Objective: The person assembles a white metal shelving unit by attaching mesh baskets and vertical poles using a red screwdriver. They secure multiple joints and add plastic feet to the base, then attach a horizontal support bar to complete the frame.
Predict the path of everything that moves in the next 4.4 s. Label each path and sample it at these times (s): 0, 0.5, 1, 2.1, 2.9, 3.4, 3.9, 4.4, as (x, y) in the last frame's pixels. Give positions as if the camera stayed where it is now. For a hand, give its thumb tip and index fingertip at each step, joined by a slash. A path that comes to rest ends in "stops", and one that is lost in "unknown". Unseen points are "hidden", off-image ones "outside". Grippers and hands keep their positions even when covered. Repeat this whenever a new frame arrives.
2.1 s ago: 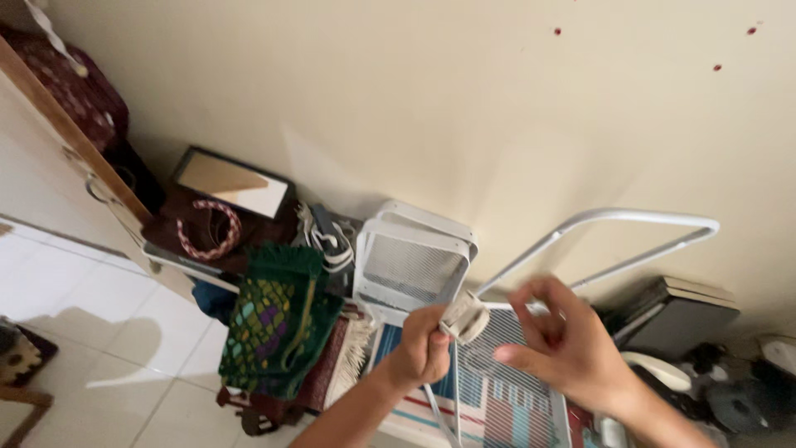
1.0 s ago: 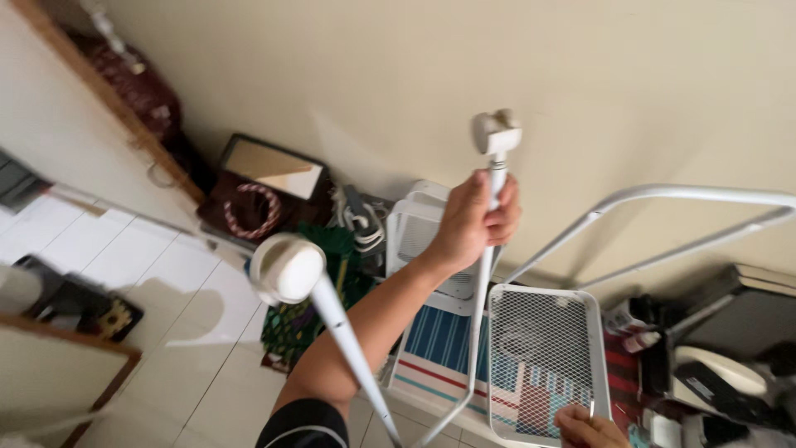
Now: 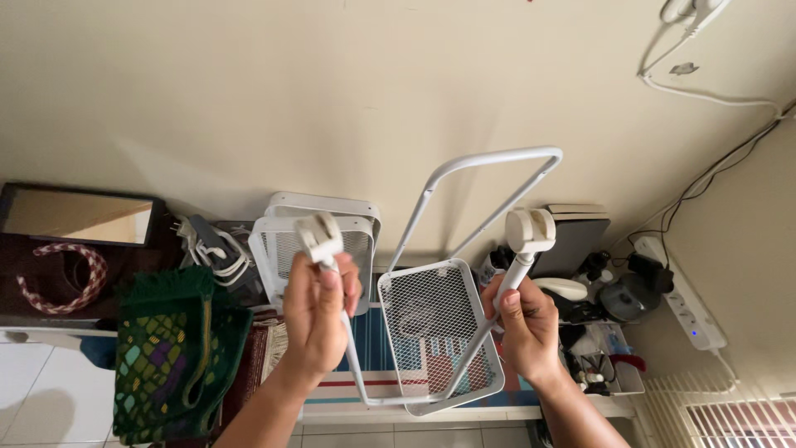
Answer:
white U-shaped tube frame: (404, 398) (338, 353) (361, 270) (361, 297) (356, 303) (353, 314) (365, 310) (393, 304)
white caster wheel: (320, 235) (309, 174) (346, 149) (368, 168) (369, 169) (387, 169) (439, 186) (489, 220)
white caster wheel: (530, 230) (503, 246) (391, 288) (423, 321) (415, 322) (421, 327) (434, 343) (438, 359)
small metal wrench: hidden hidden hidden (449, 327) (432, 333) (435, 345) (445, 360) hidden
left hand: (337, 273)/(350, 269) (432, 303)/(410, 264) (399, 308)/(408, 288) (419, 340)/(426, 308) (391, 339)/(427, 306) (402, 342)/(431, 314) (407, 358)/(446, 339) (428, 390)/(441, 324)
right hand: (509, 292)/(490, 303) (462, 304)/(458, 307) (451, 336)/(448, 322) (439, 328)/(459, 307) (458, 383)/(433, 287) (452, 391)/(435, 312) (467, 423)/(398, 293) (484, 431)/(408, 345)

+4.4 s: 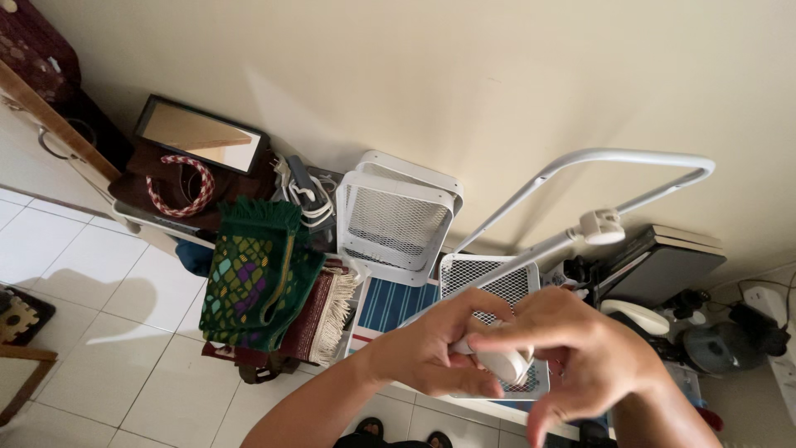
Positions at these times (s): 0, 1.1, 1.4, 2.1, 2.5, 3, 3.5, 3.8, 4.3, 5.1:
white U-shaped tube frame: (466, 289) (459, 263) (455, 272) (424, 352) (423, 340) (452, 338) (421, 328) (400, 327) (412, 317) (351, 337)
white caster wheel: (601, 227) (559, 167) (576, 171) (555, 173) (569, 224) (586, 263) (613, 290) (616, 321) (767, 328) hidden
white caster wheel: (504, 358) (502, 310) (522, 316) (433, 303) (392, 211) (410, 316) (427, 320) (416, 393) (433, 368) (419, 335)
left hand: (488, 387)/(513, 323) (478, 349)/(469, 295) (487, 359)/(479, 304) (382, 327)/(389, 273) (377, 259)/(331, 225) (538, 271)/(545, 229) (536, 288)/(548, 276) (569, 322)/(580, 304) (587, 311)/(581, 287) (480, 413)/(462, 403)
right hand: (543, 447)/(479, 336) (507, 324)/(511, 347) (496, 329)/(536, 349) (475, 210)/(498, 175) (501, 236)/(495, 229) (499, 276)/(485, 263) (537, 303)/(564, 257) (576, 334)/(592, 313) (745, 357)/(755, 333) (476, 353)/(476, 313)

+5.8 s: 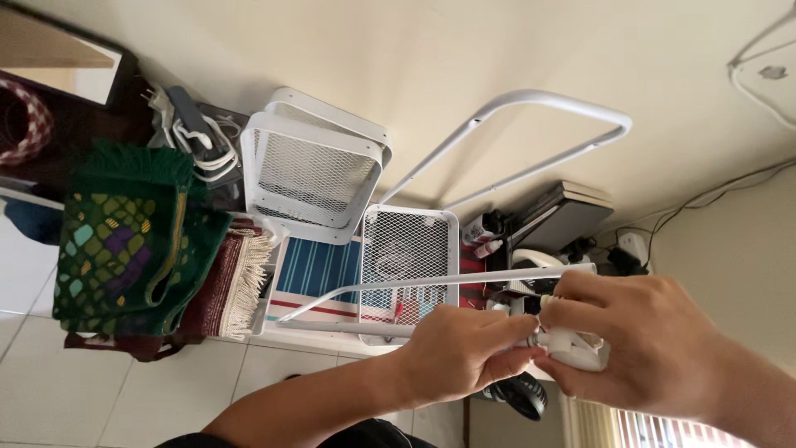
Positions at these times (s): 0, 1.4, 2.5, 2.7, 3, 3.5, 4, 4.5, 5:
white U-shaped tube frame: (348, 292) (347, 287) (300, 355) (294, 356) (331, 337) (339, 248) (312, 221) (311, 230) (308, 219)
white caster wheel: (576, 347) (632, 348) (339, 276) (330, 267) stops
left hand: (535, 360)/(532, 332) (520, 359)/(504, 328) outside outside outside outside/(262, 49) outside outside (317, 108)/(309, 88)
right hand: (550, 367)/(551, 330) (599, 361)/(603, 322) (344, 271)/(337, 274) (331, 284)/(328, 272) (351, 300)/(347, 291) (378, 246)/(380, 243) (351, 223)/(353, 227) (348, 226)/(351, 226) (371, 341)/(368, 329)

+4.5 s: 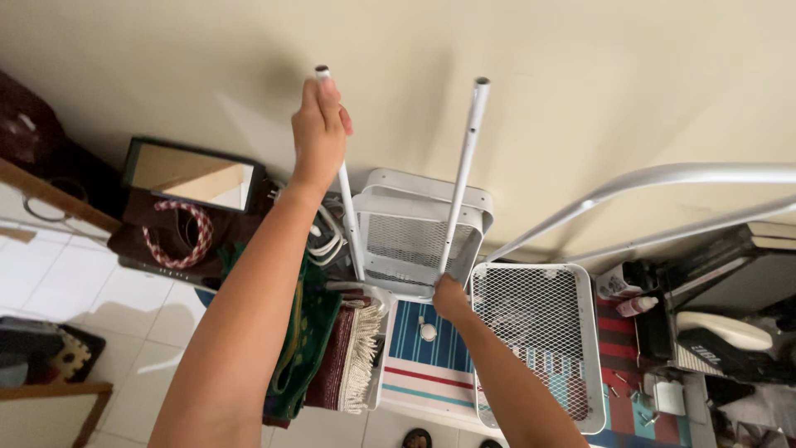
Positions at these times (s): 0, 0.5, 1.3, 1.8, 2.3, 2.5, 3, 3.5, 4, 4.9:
white U-shaped frame with casters: (647, 205) (647, 205) (580, 175) (611, 188) (532, 270) (431, 293) (408, 260) (410, 307) (378, 306) (397, 339)
white mesh basket: (537, 346) (537, 346) (537, 346) (537, 346) (523, 347) (480, 342) (543, 342) (547, 346) (541, 351) (529, 352)
red screwdriver: (507, 375) (507, 375) (523, 376) (618, 408) hidden hidden hidden hidden hidden (618, 406)
left hand: (329, 81)/(336, 100) (390, 194)/(380, 179) (594, 204)/(573, 178) (632, 170)/(614, 178) (527, 153)/(531, 168) (487, 108)/(503, 138) (335, 108)/(395, 118) (267, 203)/(299, 199) outside/(566, 392) outside
right hand: (438, 279)/(441, 278) (461, 410)/(459, 396) (506, 382)/(517, 377) (601, 418)/(613, 418) (640, 387)/(627, 375) (654, 381)/(618, 370) (698, 421)/(703, 424) (705, 427)/(711, 436) (687, 429)/(692, 438) (594, 410)/(616, 408)

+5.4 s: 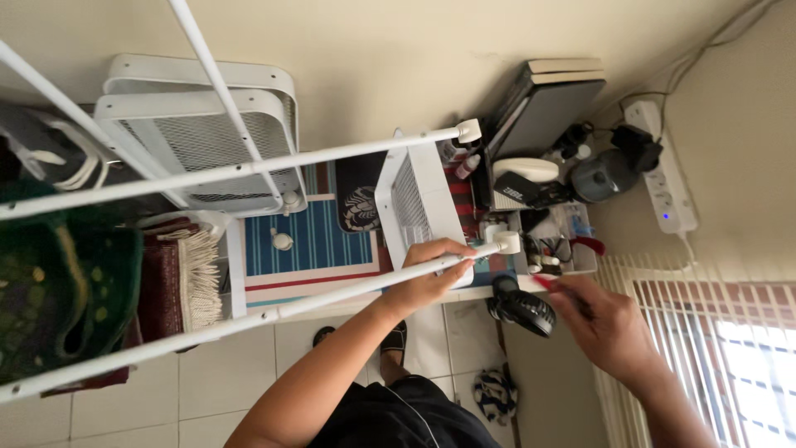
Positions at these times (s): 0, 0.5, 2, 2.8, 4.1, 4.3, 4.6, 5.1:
white U-shaped frame with casters: (255, 243) (274, 241) (305, 244) (313, 240) (311, 240) (312, 238) (313, 231) (310, 229)
white mesh basket: (420, 205) (431, 217) (420, 222) (422, 222) (421, 216) stops
red screwdriver: (545, 284) (512, 283) (508, 280) (519, 292) (515, 281) (503, 277) stops
left hand: (470, 267)/(474, 259) (481, 280)/(486, 271) (485, 287)/(487, 278) (484, 287)/(487, 279) (482, 284)/(485, 276) stops
right hand: (557, 297)/(563, 282) (520, 295)/(525, 286) (522, 295)/(511, 268) (523, 297)/(546, 323) (529, 295)/(543, 294) (537, 297)/(508, 275) (522, 293)/(547, 304) (510, 281)/(533, 284)

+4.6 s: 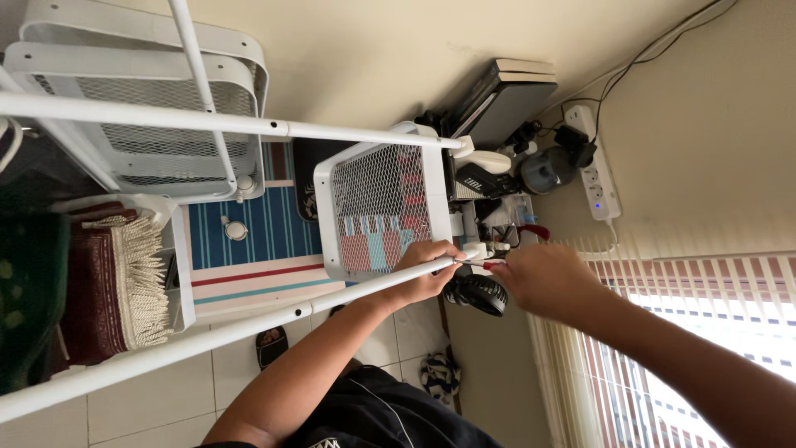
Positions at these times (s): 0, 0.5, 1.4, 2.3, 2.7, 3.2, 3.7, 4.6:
white U-shaped frame with casters: (284, 221) (281, 219) (282, 217) (281, 212) (277, 214) (276, 212) (274, 210) (269, 209)
red screwdriver: (493, 265) (494, 262) (496, 262) (493, 260) (492, 262) (493, 261) (501, 259) (442, 265)
right hand: (502, 277)/(523, 285) (497, 265)/(516, 267) (491, 270)/(495, 256) (505, 259)/(517, 267) (502, 269)/(520, 274) (496, 274)/(504, 254) (521, 266)/(519, 256) (460, 267)/(455, 251)

